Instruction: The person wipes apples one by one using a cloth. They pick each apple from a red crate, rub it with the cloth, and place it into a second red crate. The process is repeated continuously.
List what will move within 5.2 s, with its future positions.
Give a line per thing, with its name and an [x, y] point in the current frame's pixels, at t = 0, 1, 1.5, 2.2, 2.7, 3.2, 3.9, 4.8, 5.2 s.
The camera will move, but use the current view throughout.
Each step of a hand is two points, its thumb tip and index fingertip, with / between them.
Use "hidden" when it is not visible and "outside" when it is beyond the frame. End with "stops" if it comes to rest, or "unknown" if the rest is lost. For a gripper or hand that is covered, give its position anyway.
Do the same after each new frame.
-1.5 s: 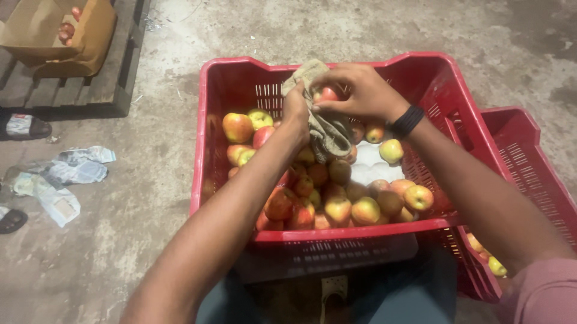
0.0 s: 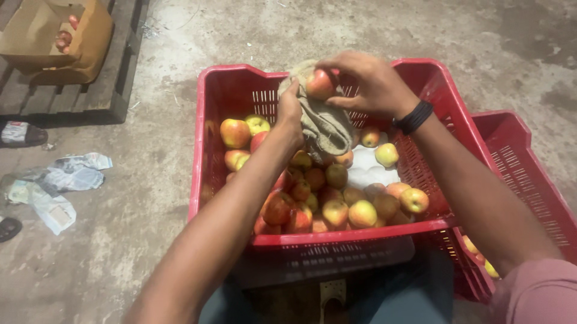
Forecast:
beige cloth: [320, 119] [327, 121] [332, 125] [332, 115] [321, 99] [321, 91] [312, 87] [323, 116] [327, 123]
small red-yellow apple: [320, 85] [330, 86] [329, 83] [345, 72] hidden hidden hidden hidden hidden
large orange-red apple: [277, 208] [277, 208] [277, 208] [277, 208] [277, 208] [277, 208] [277, 208] [322, 87] [322, 95]
left hand: [296, 77]/[327, 79] [299, 79]/[327, 76] [304, 81]/[331, 81] [303, 75]/[325, 71] [292, 69]/[321, 67] [272, 69]/[294, 61] [267, 72]/[293, 60] [286, 77]/[319, 74] [288, 86]/[314, 85]
right hand: [327, 103]/[314, 65] [329, 109]/[318, 69] [328, 106]/[325, 65] [348, 83]/[342, 51] [521, 137]/[517, 139] [490, 138]/[510, 142] [289, 215]/[256, 194] [332, 104]/[328, 67] [329, 104]/[327, 69]

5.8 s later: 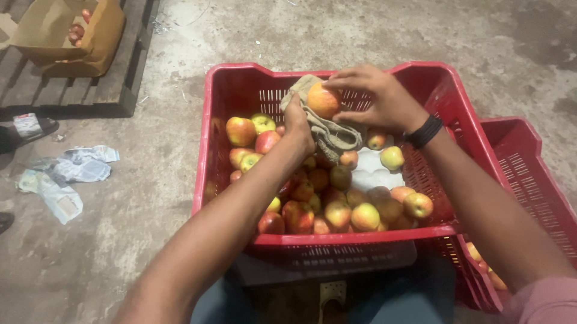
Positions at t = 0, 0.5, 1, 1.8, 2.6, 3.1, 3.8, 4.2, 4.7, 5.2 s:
beige cloth: [328, 128] [330, 135] [328, 140] [325, 127] [326, 134] [328, 133] [328, 125] [326, 117] [328, 122] [328, 125]
large orange-red apple: [325, 100] [334, 107] [330, 119] [326, 94] [331, 107] [331, 102] [327, 93] [336, 85] [331, 86] [326, 92]
left hand: [294, 92]/[318, 92] [300, 92]/[323, 91] [299, 95]/[324, 95] [294, 87]/[316, 86] [307, 82]/[334, 82] [306, 86]/[331, 85] [298, 85]/[321, 85] [300, 76]/[325, 73] [302, 77]/[332, 81] [299, 77]/[326, 78]
right hand: [337, 112]/[331, 83] [343, 89]/[345, 84] [337, 113]/[326, 105] [331, 111]/[326, 69] [332, 124]/[325, 81] [339, 123]/[327, 80] [333, 119]/[326, 72] [335, 113]/[331, 65] [330, 115]/[328, 63] [328, 116]/[334, 75]

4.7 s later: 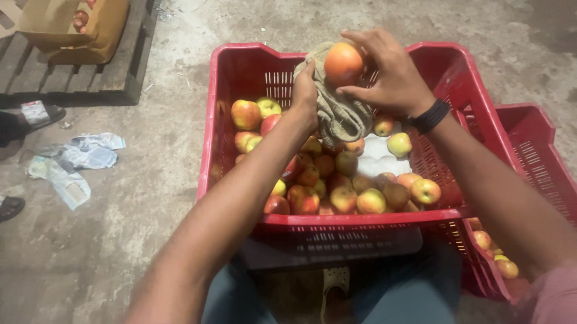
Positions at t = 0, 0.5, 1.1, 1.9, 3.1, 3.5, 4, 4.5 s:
beige cloth: [338, 106] [338, 109] [336, 120] [343, 124] [337, 116] [335, 112] [337, 126] [336, 123]
large orange-red apple: [343, 64] [338, 71] [342, 90] [339, 81] [346, 70] [344, 66] [344, 92] [336, 85]
right hand: [341, 96]/[341, 41] [340, 96]/[346, 53] [346, 104]/[337, 62] [345, 101]/[340, 58] [351, 92]/[341, 52] [348, 93]/[338, 48] [353, 109]/[336, 70] [345, 102]/[335, 61]

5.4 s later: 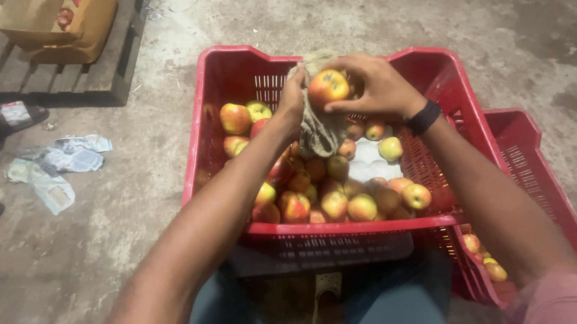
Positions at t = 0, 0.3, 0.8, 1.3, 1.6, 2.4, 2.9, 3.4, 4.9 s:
beige cloth: [318, 121] [326, 117] [315, 91] [313, 86] [311, 83] [322, 71] [311, 65] [319, 100] [321, 106]
large orange-red apple: [329, 90] [333, 74] [345, 114] [573, 209] hidden hidden hidden hidden hidden
red and yellow apple with sticker: [279, 171] [279, 171] [279, 171] [279, 171] [279, 171] [280, 168] [382, 44] [329, 76] [322, 72]
left hand: [301, 67]/[331, 70] [301, 65]/[332, 72] [291, 57]/[323, 57] [278, 52]/[301, 48] [278, 49]/[306, 48] [287, 37]/[305, 36] [293, 47]/[311, 46] [295, 52]/[310, 45] [297, 63]/[321, 60]
right hand: [329, 108]/[324, 70] [334, 90]/[333, 53] [352, 135]/[336, 89] outside [545, 214]/[538, 210] [283, 182]/[267, 147] [365, 57]/[380, 26] [331, 90]/[329, 55] [331, 82]/[324, 50]

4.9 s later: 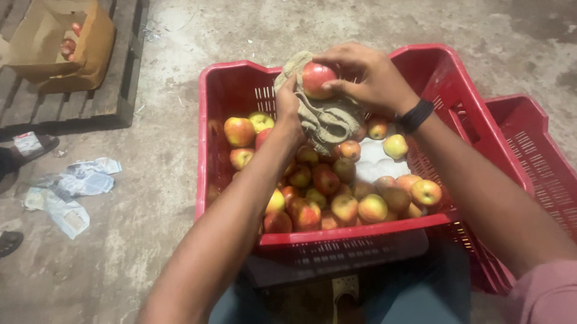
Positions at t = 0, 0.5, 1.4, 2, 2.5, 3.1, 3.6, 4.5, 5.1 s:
beige cloth: [321, 112] [322, 115] [316, 118] [302, 84] [310, 111] [306, 110] [310, 112] [317, 103] [320, 111]
red and yellow apple with sticker: [319, 80] [322, 85] [318, 89] [320, 111] [310, 86] [306, 84] [317, 89] [315, 74] [317, 84]
left hand: [294, 72]/[318, 67] [292, 71]/[318, 67] [289, 71]/[321, 72] [283, 71]/[307, 68] [283, 77]/[312, 76] [276, 77]/[300, 78] [279, 72]/[300, 71] [289, 67]/[322, 64] [285, 73]/[311, 65]
right hand: [329, 91]/[319, 60] [328, 102]/[320, 66] [324, 115]/[324, 72] [325, 123]/[323, 93] [319, 102]/[317, 70] [313, 105]/[310, 64] [325, 85]/[319, 69] [318, 92]/[322, 57] [325, 94]/[318, 62]

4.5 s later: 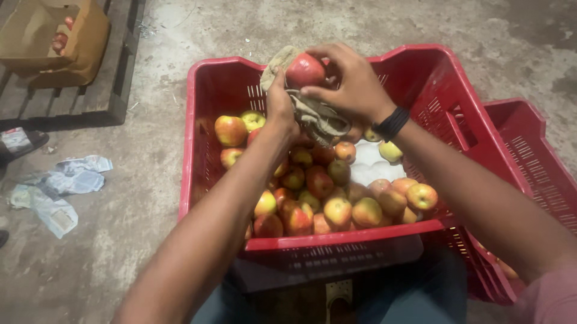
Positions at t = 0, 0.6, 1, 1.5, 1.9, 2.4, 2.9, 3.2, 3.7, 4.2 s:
beige cloth: [307, 103] [310, 112] [317, 117] [307, 116] [313, 122] [315, 125] [316, 120] [326, 137] [314, 116] [306, 110]
red and yellow apple with sticker: [305, 74] [307, 84] [319, 88] [303, 87] [314, 101] [313, 99] [314, 91] [325, 112] [313, 90] [305, 85]
left hand: [279, 66]/[312, 64] [274, 73]/[301, 65] [281, 70]/[311, 66] [267, 77]/[297, 71] [279, 75]/[306, 71] [277, 73]/[305, 68] [279, 73]/[304, 62] [289, 84]/[313, 81] [275, 81]/[303, 81] [265, 78]/[292, 68]
right hand: [306, 92]/[309, 56] [313, 94]/[306, 62] [310, 86]/[315, 70] [309, 106]/[299, 63] [312, 82]/[310, 86] [308, 88]/[311, 83] [317, 107]/[309, 70] [319, 107]/[315, 98] [317, 103]/[312, 75] [309, 94]/[306, 63]

